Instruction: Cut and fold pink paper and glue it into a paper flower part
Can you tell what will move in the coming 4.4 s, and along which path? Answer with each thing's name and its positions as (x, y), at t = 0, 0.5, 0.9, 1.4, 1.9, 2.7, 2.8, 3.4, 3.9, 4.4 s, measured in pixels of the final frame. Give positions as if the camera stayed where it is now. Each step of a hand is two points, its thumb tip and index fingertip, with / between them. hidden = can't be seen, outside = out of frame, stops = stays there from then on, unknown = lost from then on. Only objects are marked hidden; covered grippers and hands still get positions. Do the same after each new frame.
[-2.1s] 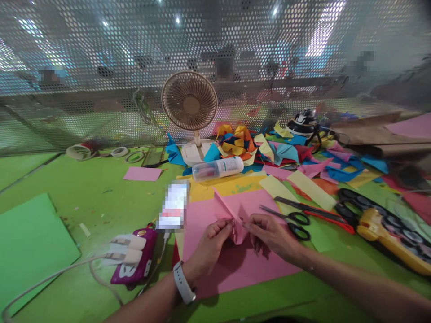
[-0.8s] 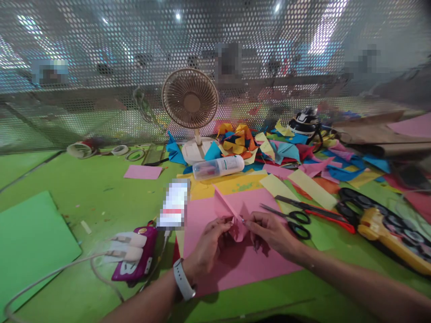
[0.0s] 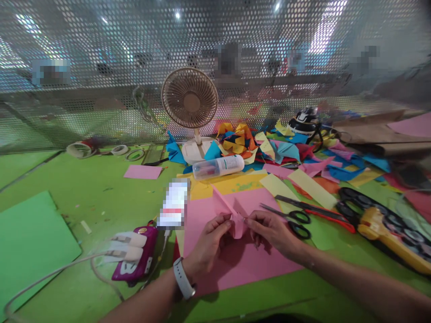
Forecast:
left hand: (233, 221)/(234, 220) (235, 222)/(237, 222) (236, 223)/(241, 221) (239, 224)/(241, 223) (239, 224)/(240, 230) stops
right hand: (247, 224)/(251, 232) (246, 222)/(250, 231) (245, 221)/(250, 231) (244, 223)/(247, 233) (243, 225)/(245, 235) (243, 225)/(246, 236) (243, 225)/(245, 235) (243, 226)/(246, 234) (243, 228)/(244, 238) (240, 229)/(242, 239)

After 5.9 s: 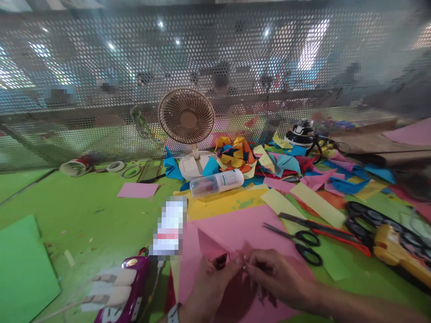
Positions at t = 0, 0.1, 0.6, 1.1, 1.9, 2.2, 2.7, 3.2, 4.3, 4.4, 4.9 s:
folded pink paper piece: (226, 253) (226, 251) (226, 249) (227, 246) (249, 258) (251, 237) (247, 236) (240, 224) (237, 240) (235, 239) (241, 247)
right hand: (244, 267)/(249, 279) (244, 265)/(249, 277) (245, 266)/(251, 278) (246, 267)/(252, 280) (265, 234)/(267, 247) (268, 230)/(266, 238) (270, 229)/(274, 242) (277, 217)/(269, 230) (269, 248)/(275, 276) (287, 267)/(288, 288) (266, 279)/(251, 280)

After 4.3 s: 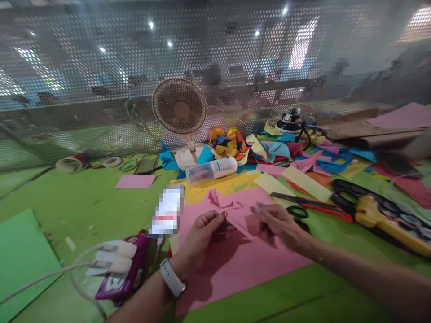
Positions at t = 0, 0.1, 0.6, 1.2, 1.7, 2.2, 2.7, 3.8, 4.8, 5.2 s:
folded pink paper piece: (229, 214) (227, 213) (232, 218) (237, 220) (234, 214) (231, 218) stops
left hand: (227, 215)/(227, 222) (225, 214)/(225, 220) (231, 221)/(230, 229) (238, 227)/(230, 235) (237, 225)/(232, 233) (237, 226)/(239, 230) (237, 228)/(242, 229) (240, 229)/(244, 233) (234, 223)/(237, 233) (233, 224)/(236, 230)
right hand: (256, 215)/(264, 239) (271, 225)/(274, 245) (254, 241)/(241, 244) (248, 249)/(240, 243) (243, 242)/(241, 242) (244, 232)/(248, 238) (246, 231)/(250, 238) (245, 232)/(252, 239) (238, 232)/(240, 239) (244, 221)/(245, 243)

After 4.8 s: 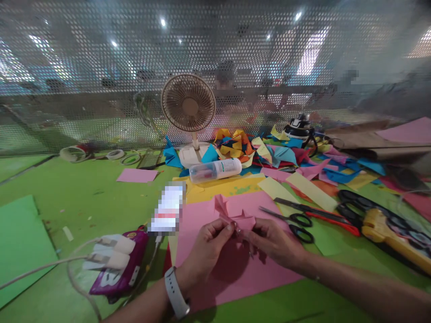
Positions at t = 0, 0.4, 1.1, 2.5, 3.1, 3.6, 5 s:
folded pink paper piece: (236, 219) (237, 221) (233, 226) (245, 221) (246, 239) (242, 238) (237, 226)
left hand: (237, 226)/(240, 236) (236, 227)/(239, 233) (247, 236)/(246, 248) (239, 231)/(235, 246) (239, 239)/(229, 252) (233, 228)/(222, 247) (225, 223)/(228, 215)
right hand: (241, 235)/(242, 243) (248, 225)/(247, 247) (248, 229)/(250, 246) (248, 219)/(255, 236) unknown

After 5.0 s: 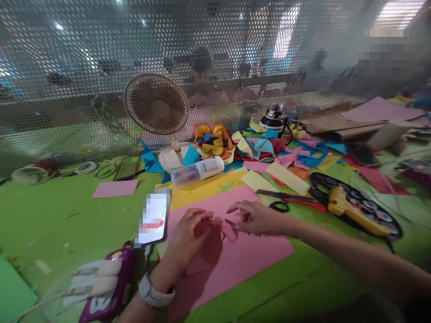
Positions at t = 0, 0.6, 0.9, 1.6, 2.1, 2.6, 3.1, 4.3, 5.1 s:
folded pink paper piece: (222, 227) (218, 209) (215, 219) (226, 237) (216, 211) (221, 211) (221, 211) (221, 211) (219, 217)
thin green stick: hidden hidden hidden hidden hidden hidden hidden (279, 180) (277, 227)
left hand: (211, 225)/(214, 217) (195, 211)/(199, 207) (209, 222)/(209, 221) (217, 251)/(224, 259) (204, 226)/(209, 225) (201, 225)/(205, 210) (202, 231)/(206, 214) (200, 231)/(206, 215) (196, 232)/(204, 212)
right hand: (235, 226)/(230, 218) (243, 224)/(235, 224) (238, 245)/(230, 243) (235, 252)/(229, 241) (230, 218)/(232, 216) (248, 221)/(238, 206) (277, 181)/(275, 182) (275, 167)/(277, 161) (356, 224)/(350, 209)

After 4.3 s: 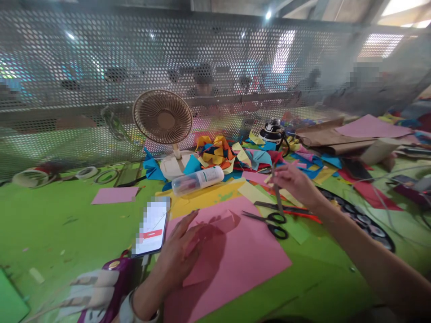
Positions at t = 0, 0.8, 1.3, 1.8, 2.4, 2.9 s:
folded pink paper piece: (221, 222) (218, 228) (211, 223) stops
yellow hot glue gun: hidden (339, 221) (313, 218) (272, 214) (230, 236) (231, 235)
thin green stick: (277, 194) (276, 240) stops
left hand: (200, 241)/(206, 226) (195, 242)/(204, 222) (197, 236)/(202, 238) (196, 234)/(200, 241) stops
right hand: (274, 180)/(276, 174) (353, 239)/(347, 224) unknown

